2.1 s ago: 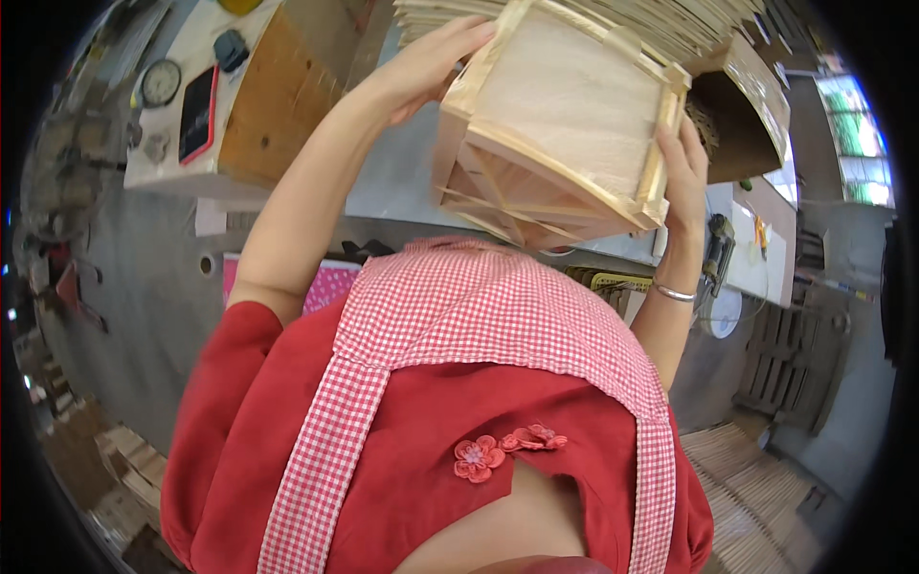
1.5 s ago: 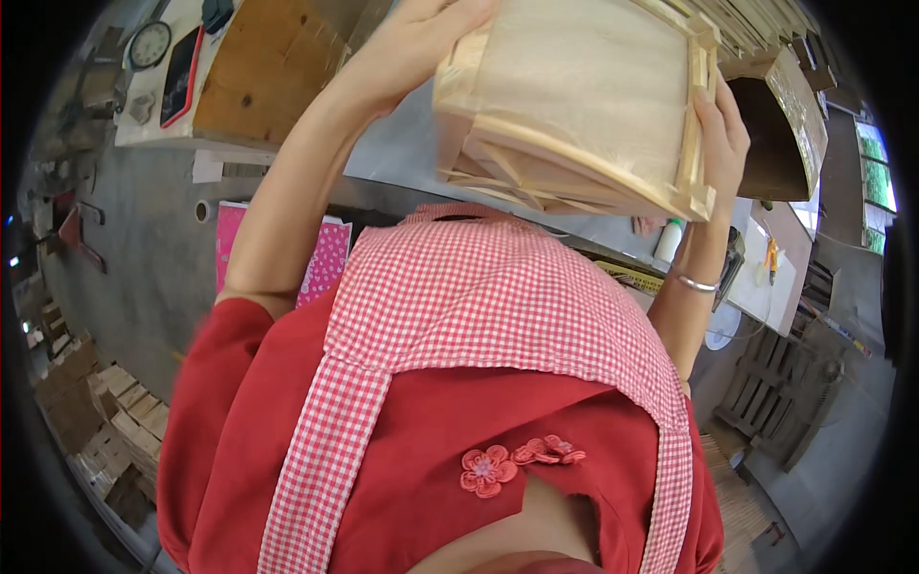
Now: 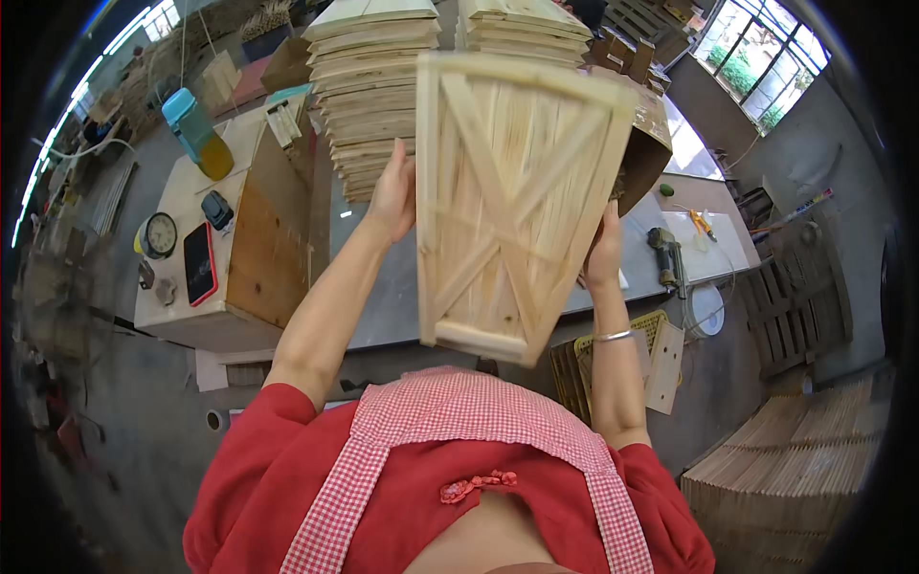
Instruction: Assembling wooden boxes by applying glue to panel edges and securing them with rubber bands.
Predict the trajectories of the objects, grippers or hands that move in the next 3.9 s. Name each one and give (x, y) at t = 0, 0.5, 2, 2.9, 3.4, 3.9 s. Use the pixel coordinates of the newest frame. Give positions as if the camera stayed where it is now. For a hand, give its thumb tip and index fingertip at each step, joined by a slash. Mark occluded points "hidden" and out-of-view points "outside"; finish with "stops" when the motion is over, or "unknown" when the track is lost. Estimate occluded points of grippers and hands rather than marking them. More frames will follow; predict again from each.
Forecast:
tapered wooden box: (514, 204) (472, 179) (564, 158) (548, 160) (485, 171) (481, 187)
left hand: (401, 145)/(444, 153) (377, 197)/(413, 191) (567, 236)/(581, 185) (554, 146)/(538, 111) (399, 87)/(386, 88) (396, 104)/(385, 113)
right hand: (607, 204)/(580, 188) (594, 224)/(576, 210) (571, 173)/(549, 171) (545, 135)/(539, 143) (538, 114)/(533, 106) (543, 118)/(535, 103)

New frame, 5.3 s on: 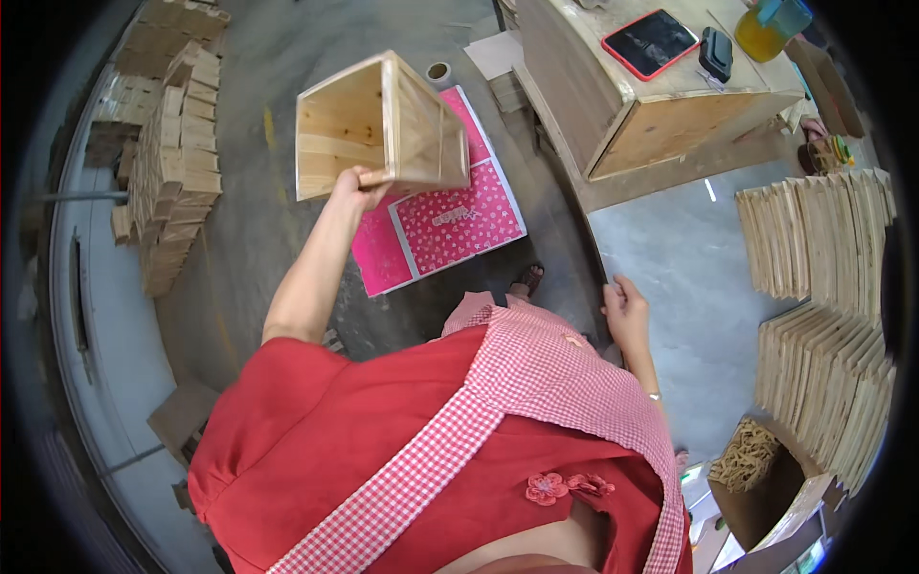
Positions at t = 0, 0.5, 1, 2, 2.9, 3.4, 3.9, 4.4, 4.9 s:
tapered wooden box: (382, 129) (416, 79) (417, 106) stops
plain framed wooden panel: hidden hidden hidden hidden (782, 423) (661, 336) (647, 325) (645, 318) (646, 355)
plain framed wooden panel: hidden hidden hidden hidden hidden (652, 396) (643, 377) (641, 390) (641, 390)
left hand: (364, 170)/(371, 166) (433, 87)/(420, 95) (508, 178)/(505, 176) unknown
right hand: (604, 289)/(611, 278) (610, 360)/(612, 359) (511, 371)/(513, 374) (559, 342)/(556, 343) (608, 429)/(609, 426) (657, 437)/(661, 432) (722, 345)/(741, 341) (734, 338)/(755, 334) (737, 401)/(749, 400)

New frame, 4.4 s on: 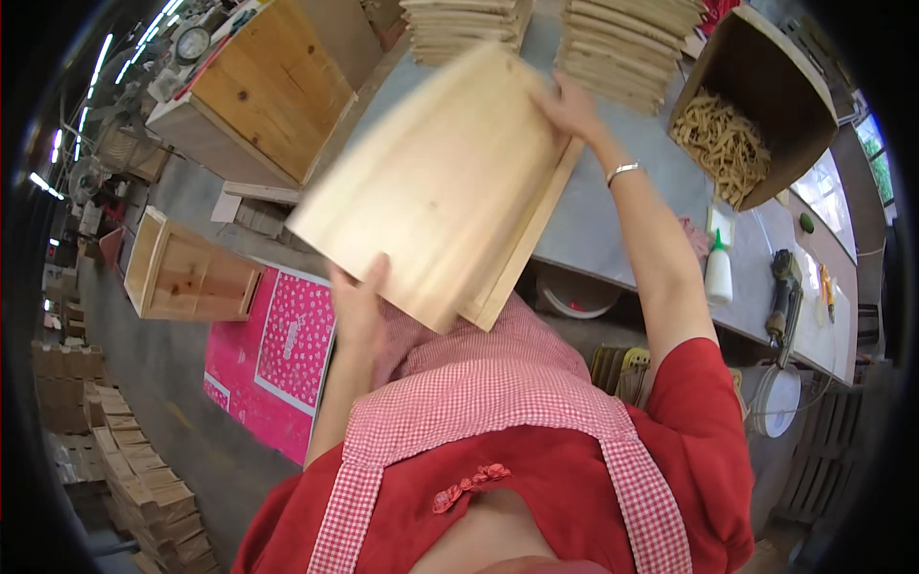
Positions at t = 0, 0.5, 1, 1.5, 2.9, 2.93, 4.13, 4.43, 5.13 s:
plain framed wooden panel: (431, 187) (433, 185) (474, 205) (470, 174) (478, 176) (476, 176) (476, 179) (477, 188) (533, 212)
plain framed wooden panel: (520, 237) (520, 237) (520, 237) (520, 237) (534, 216) (532, 216) (531, 208) (531, 220) (542, 205)
cross-braced wooden panel: hidden hidden hidden hidden outside outside hidden outside (452, 197)
left hand: (382, 258)/(346, 235) (385, 253)/(399, 235) (436, 293)/(455, 269) (380, 221)/(389, 211) (348, 91)/(317, 64) (350, 41)/(325, 14) unknown
right hand: (536, 98)/(550, 76) (622, 114)/(631, 101) (627, 185)/(633, 172) (627, 135)/(631, 126) (549, 143)/(558, 120) (548, 148)/(556, 125) (556, 151)/(559, 134) (560, 149)/(562, 132) (547, 120)/(553, 101)

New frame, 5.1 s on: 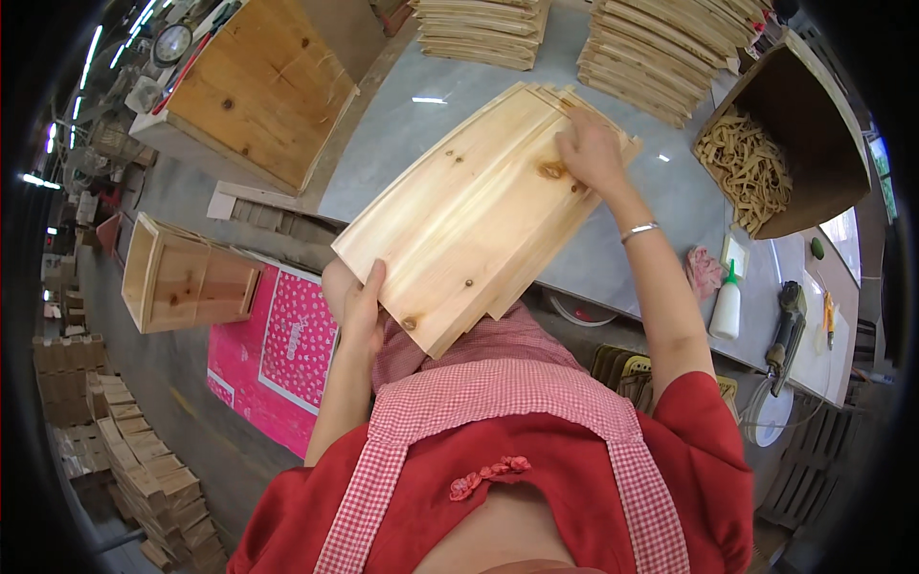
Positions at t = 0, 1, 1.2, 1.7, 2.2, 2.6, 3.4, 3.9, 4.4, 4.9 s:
plain framed wooden panel: (549, 241) (525, 232) stops
cross-braced wooden panel: (462, 215) (494, 238) (500, 236) (470, 145) (503, 227) (507, 254) (500, 232) stops
cross-braced wooden panel with long knot: hidden (433, 203) (435, 201) (357, 126) (436, 197) (428, 238) (428, 210) (426, 206) stops
left hand: (379, 262)/(378, 260) (385, 306)/(398, 275) (392, 283)/(403, 262) (282, 235)/(288, 214) (368, 272)/(364, 260) (339, 302)/(346, 293) (353, 272)/(358, 266) unknown
right hand: (566, 130)/(573, 108) (621, 193)/(623, 177) (611, 210)/(614, 191) (613, 202)/(617, 186) (540, 112)/(548, 92) (527, 148)/(548, 130) (526, 127)/(544, 121) (522, 117)/(536, 116) (523, 121)/(556, 104) (528, 120)/(538, 121)

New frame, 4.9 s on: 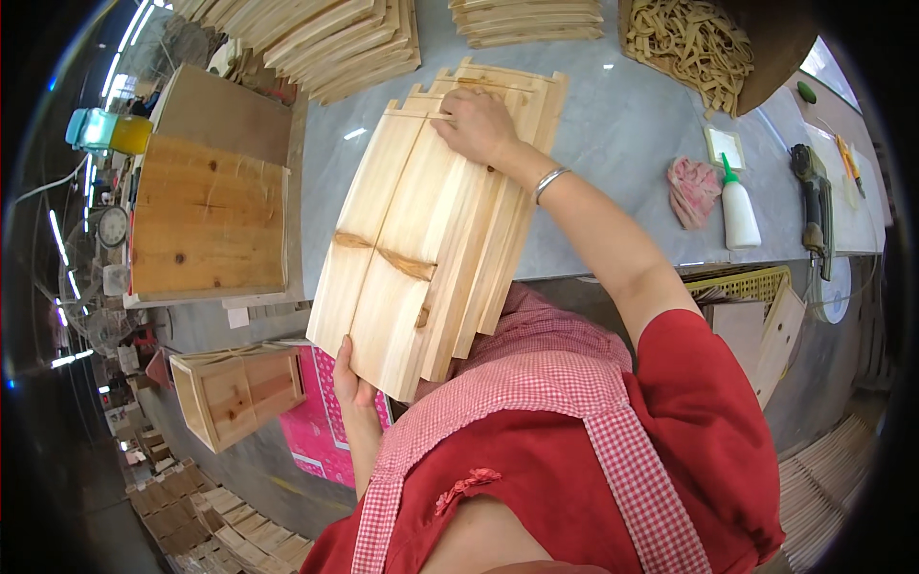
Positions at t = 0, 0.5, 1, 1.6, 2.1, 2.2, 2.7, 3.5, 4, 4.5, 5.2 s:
white glue bottle with green nozzle: (738, 211) (738, 211) (738, 211) (747, 206) (548, 65) (526, 61) (561, 64) (515, 70) (495, 84) (535, 95) (426, 103)
left hand: (345, 337)/(356, 324) (339, 342)/(354, 323) (334, 345)/(324, 339) (419, 172)/(398, 144) (448, 163)/(428, 138) unknown
right hand: (437, 121)/(449, 115) (437, 123)/(464, 104) (472, 121)/(491, 96) (734, 214)/(763, 208) (547, 62)/(575, 52) (520, 59)/(552, 45) (558, 69)/(574, 42) (512, 73)/(530, 46) (491, 83)/(514, 65) (531, 101)/(544, 73) (421, 108)/(441, 79)

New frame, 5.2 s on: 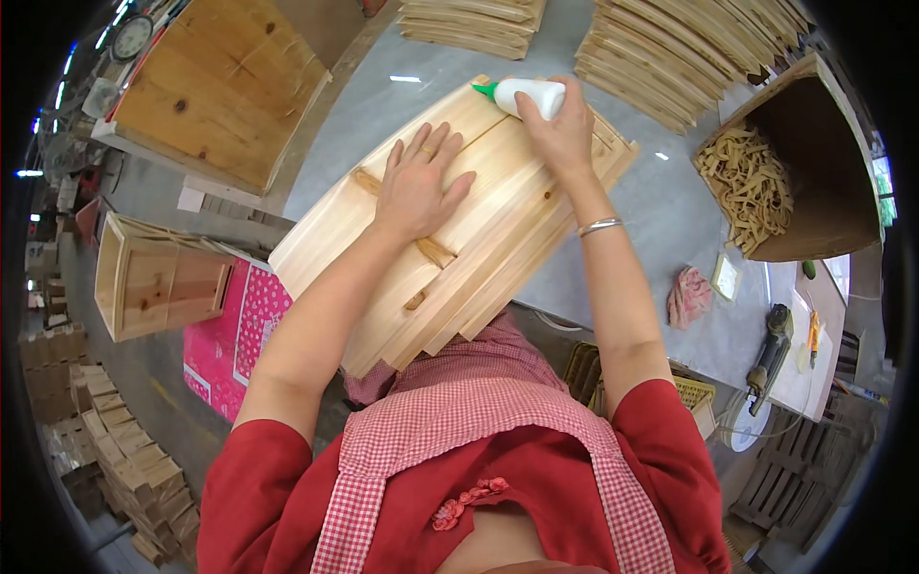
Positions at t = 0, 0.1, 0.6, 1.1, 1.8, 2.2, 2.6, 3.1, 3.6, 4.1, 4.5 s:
white glue bottle with green nozzle: (526, 98) (528, 98) (628, 203) (601, 216) (430, 382) (453, 341) (632, 217) (627, 208) (507, 348) (467, 366) (652, 220)
right hand: (520, 99)/(551, 86) (525, 103)/(554, 86) (639, 202)/(651, 202) (606, 217)/(624, 215) (431, 386)/(448, 352) (460, 352)/(482, 316) (644, 222)/(649, 223) (634, 208)/(645, 212) (510, 352)/(535, 330) (475, 369)/(496, 339) (660, 224)/(666, 228)

